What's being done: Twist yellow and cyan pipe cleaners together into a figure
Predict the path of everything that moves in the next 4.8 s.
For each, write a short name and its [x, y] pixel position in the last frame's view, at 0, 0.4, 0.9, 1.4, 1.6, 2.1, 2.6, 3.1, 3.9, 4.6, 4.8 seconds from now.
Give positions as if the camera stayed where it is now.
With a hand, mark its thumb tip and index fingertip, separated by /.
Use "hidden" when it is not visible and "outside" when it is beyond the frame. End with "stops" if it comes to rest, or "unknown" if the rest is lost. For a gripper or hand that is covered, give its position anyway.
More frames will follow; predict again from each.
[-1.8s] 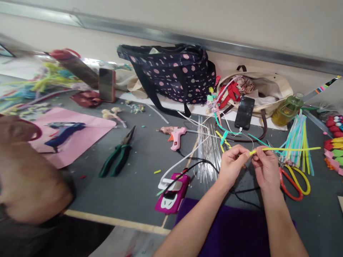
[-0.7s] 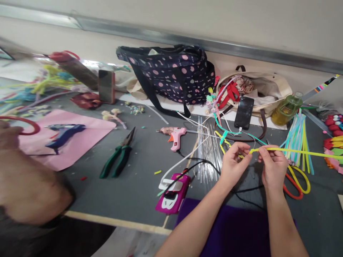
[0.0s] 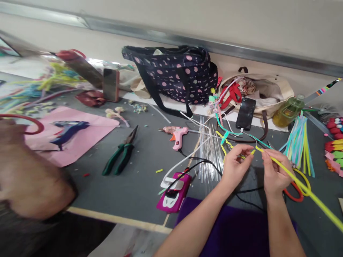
yellow and cyan pipe cleaner figure: [254, 151] [253, 151] [253, 151] [252, 150] [251, 150] [253, 151] [255, 155] [255, 154] [255, 155] stops
left hand: [254, 156]/[254, 150] [254, 156]/[255, 148] [252, 156]/[256, 147] [251, 153]/[254, 146] [250, 152]/[254, 146] [253, 155]/[257, 148] [259, 157]/[255, 155] [256, 156]/[254, 157] [258, 158]/[254, 157] [260, 163]/[255, 165] [258, 161]/[256, 164]
right hand: [265, 155]/[266, 155] [257, 157]/[258, 157] [252, 159]/[251, 157] [253, 159]/[252, 157] [251, 160]/[250, 157] [258, 150]/[256, 147] [258, 149]/[256, 152] [257, 150]/[255, 150] [257, 150]/[255, 152] [258, 149]/[258, 155] [258, 149]/[258, 154]

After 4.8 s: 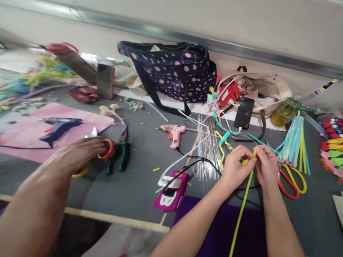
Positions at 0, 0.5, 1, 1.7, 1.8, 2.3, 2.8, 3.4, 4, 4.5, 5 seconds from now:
left hand: [256, 159]/[254, 162] [256, 161]/[256, 165] [251, 160]/[251, 164] [253, 159]/[249, 164] [254, 158]/[249, 162] [254, 157]/[250, 160] [252, 158]/[254, 157] [265, 168]/[261, 163] [256, 160]/[255, 157] [253, 157]/[252, 155] [253, 158]/[252, 156]
right hand: [256, 148]/[256, 152] [258, 147]/[258, 153] [257, 147]/[253, 147] [256, 149]/[251, 149] [256, 148]/[252, 151] [254, 149]/[253, 153] [258, 149]/[258, 150] [264, 151]/[263, 150] [259, 156]/[257, 155] [257, 155]/[254, 153] [258, 156]/[254, 155]

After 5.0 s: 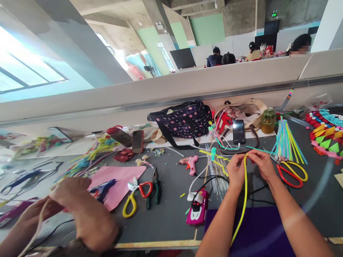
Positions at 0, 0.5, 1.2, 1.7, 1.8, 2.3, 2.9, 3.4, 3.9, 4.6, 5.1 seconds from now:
left hand: [247, 158]/[247, 157] [251, 161]/[253, 162] [249, 161]/[252, 161] [251, 160]/[251, 163] [252, 160]/[251, 162] [247, 160]/[249, 160] [246, 161]/[250, 159] [252, 162]/[251, 163] [250, 160]/[250, 162] stops
right hand: [249, 155]/[247, 156] [252, 160]/[253, 159] [249, 156]/[249, 155] [250, 158]/[248, 157] stops

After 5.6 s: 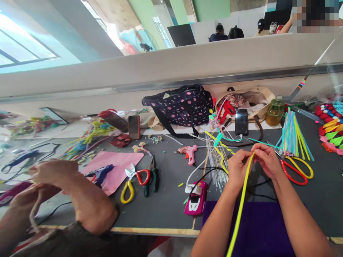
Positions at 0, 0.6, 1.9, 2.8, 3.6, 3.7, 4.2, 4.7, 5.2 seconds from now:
yellow and cyan pipe cleaner figure: [251, 157] [251, 157] [244, 155] stops
left hand: [254, 156]/[255, 159] [254, 156]/[254, 159] [245, 150]/[245, 151] [247, 152]/[246, 152] stops
right hand: [253, 151]/[252, 152] [253, 152]/[253, 155] [247, 153]/[247, 155] stops

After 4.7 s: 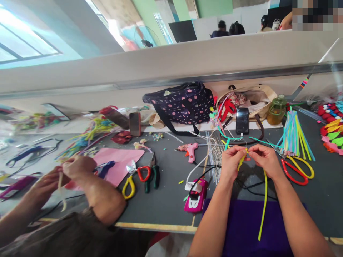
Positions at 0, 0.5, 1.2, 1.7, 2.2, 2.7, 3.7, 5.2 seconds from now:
yellow and cyan pipe cleaner figure: [246, 153] [246, 153] [248, 151] [248, 151] [250, 153] [249, 156] [252, 154] [251, 146]
right hand: [248, 153]/[248, 154] [248, 154]/[247, 154] [251, 152]/[250, 154] [251, 151]/[252, 151] [252, 151]/[251, 153] [252, 152]/[251, 153] [251, 149]/[252, 152] [252, 148]/[251, 147]

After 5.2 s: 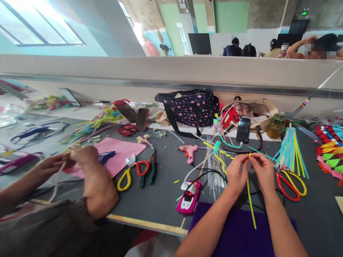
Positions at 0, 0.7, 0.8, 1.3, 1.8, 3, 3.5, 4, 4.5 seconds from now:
yellow and cyan pipe cleaner figure: [249, 156] [257, 166] [261, 167] [254, 172] [239, 179] [234, 183] [232, 183] [233, 184] [234, 184]
left hand: [247, 162]/[249, 157] [248, 166]/[252, 162] [246, 166]/[249, 163] [248, 161]/[250, 163] [251, 162]/[248, 166] [247, 158]/[247, 163] [245, 159]/[242, 164] [246, 159]/[245, 164] [248, 160]/[248, 165]
right hand: [250, 158]/[249, 157] [267, 153]/[268, 151] [277, 153]/[276, 152] [275, 156]/[275, 153] [253, 158]/[253, 158] [246, 162]/[248, 163] [242, 167]/[238, 169] [248, 162]/[245, 164] [252, 157]/[253, 159]

